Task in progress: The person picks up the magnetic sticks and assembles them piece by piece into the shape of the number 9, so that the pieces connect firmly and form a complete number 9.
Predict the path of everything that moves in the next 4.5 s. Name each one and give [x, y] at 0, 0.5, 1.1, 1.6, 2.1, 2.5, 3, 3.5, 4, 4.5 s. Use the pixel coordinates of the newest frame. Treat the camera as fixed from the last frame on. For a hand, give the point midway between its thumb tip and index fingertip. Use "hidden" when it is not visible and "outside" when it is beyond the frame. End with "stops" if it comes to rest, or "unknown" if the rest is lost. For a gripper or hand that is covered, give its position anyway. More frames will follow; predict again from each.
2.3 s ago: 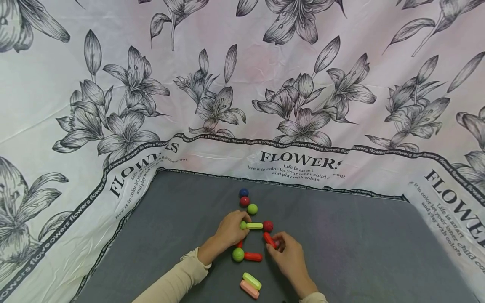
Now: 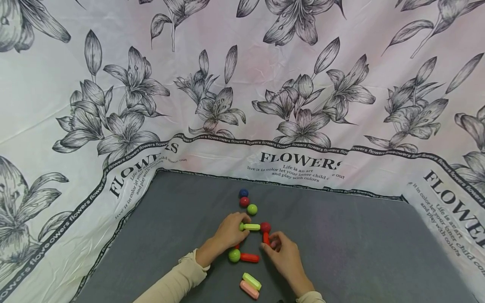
green magnetic ball: [252, 210] [252, 210] [252, 210] [251, 209] [252, 207] [254, 209] [258, 203] [269, 210] [268, 229] [259, 253]
left hand: [254, 226] [248, 226] [247, 233] [243, 236] [244, 236] [244, 236] [247, 232] [253, 253] [251, 263] [252, 261]
right hand: [269, 240] [273, 224] [268, 201] [259, 200] [254, 205] [253, 208] [258, 201] [267, 208] [266, 227] [258, 249]

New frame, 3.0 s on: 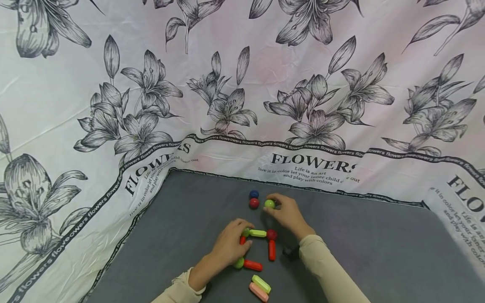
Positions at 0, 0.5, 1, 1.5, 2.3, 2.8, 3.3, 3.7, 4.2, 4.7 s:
green magnetic ball: [269, 205] [279, 212] [278, 231] [269, 255] [269, 263] stops
left hand: [257, 234] [263, 255] [261, 265] stops
right hand: [269, 203] [278, 210] [276, 229] [268, 252] [267, 260] [266, 262] [273, 246] stops

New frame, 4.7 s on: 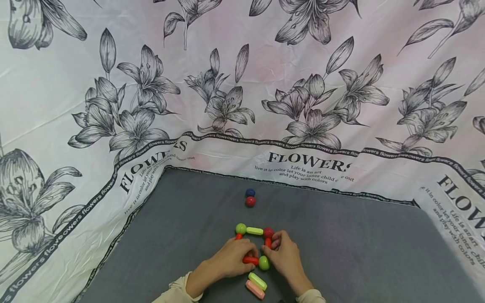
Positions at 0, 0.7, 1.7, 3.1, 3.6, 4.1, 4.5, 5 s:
green magnetic ball: [264, 263] [264, 261] [259, 258] [260, 258] [260, 256] [261, 252] stops
lime green magnetic stick: [258, 281] [258, 281] [258, 281] [254, 281] [256, 281] [268, 270] [269, 269] [264, 268]
right hand: [270, 242] [270, 239] [270, 260] [256, 280] [259, 280] [272, 270] [272, 268] [266, 267]

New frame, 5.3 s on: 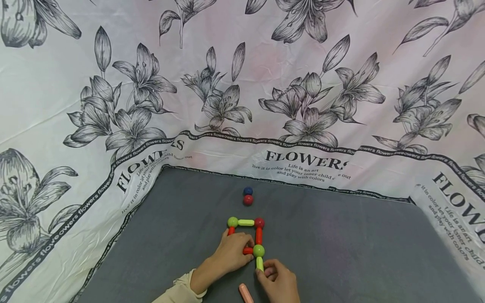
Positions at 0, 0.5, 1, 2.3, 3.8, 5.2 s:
green magnetic ball: [258, 251] [258, 251] [258, 251] [258, 251] [257, 236] [256, 240]
red magnetic ball: [248, 199] [248, 199] [248, 199] [249, 199] [257, 244] [240, 257]
red and green magnetic stick-and-ball assembly: [246, 222] [247, 223] [246, 223] [233, 221] [245, 215] [244, 214]
left hand: [257, 251] [256, 250] [255, 251] [242, 250] [259, 241] [247, 257]
right hand: [263, 265] [263, 264] [270, 239] [249, 199] [258, 241] [259, 249]

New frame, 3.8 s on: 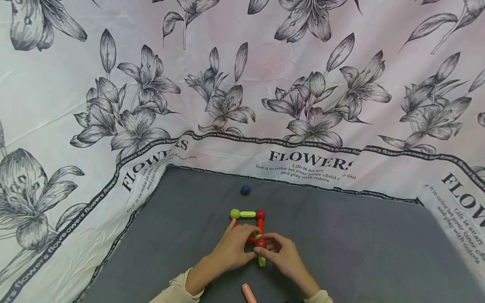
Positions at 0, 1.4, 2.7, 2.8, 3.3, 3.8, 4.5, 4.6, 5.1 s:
red magnetic ball: [260, 244] [243, 257] [260, 276] stops
pink magnetic stick: [249, 294] [249, 294] [249, 294] [249, 294] [249, 294] [248, 296] [240, 285] [237, 281] [239, 270]
left hand: [262, 241] [250, 257] [265, 276] [265, 276] [264, 273] [257, 284] [244, 285] [241, 282] [243, 272]

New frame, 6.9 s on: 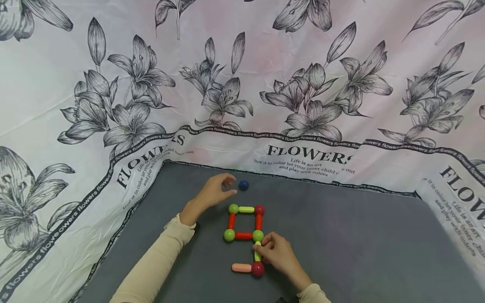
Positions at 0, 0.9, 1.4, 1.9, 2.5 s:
blue magnetic ball: [243, 185] [242, 184] [239, 189] [221, 225] [221, 259]
left hand: [240, 187] [250, 185] [247, 189] [231, 226] [231, 261]
right hand: [261, 245] [261, 244] [261, 245] [255, 248] [245, 273]

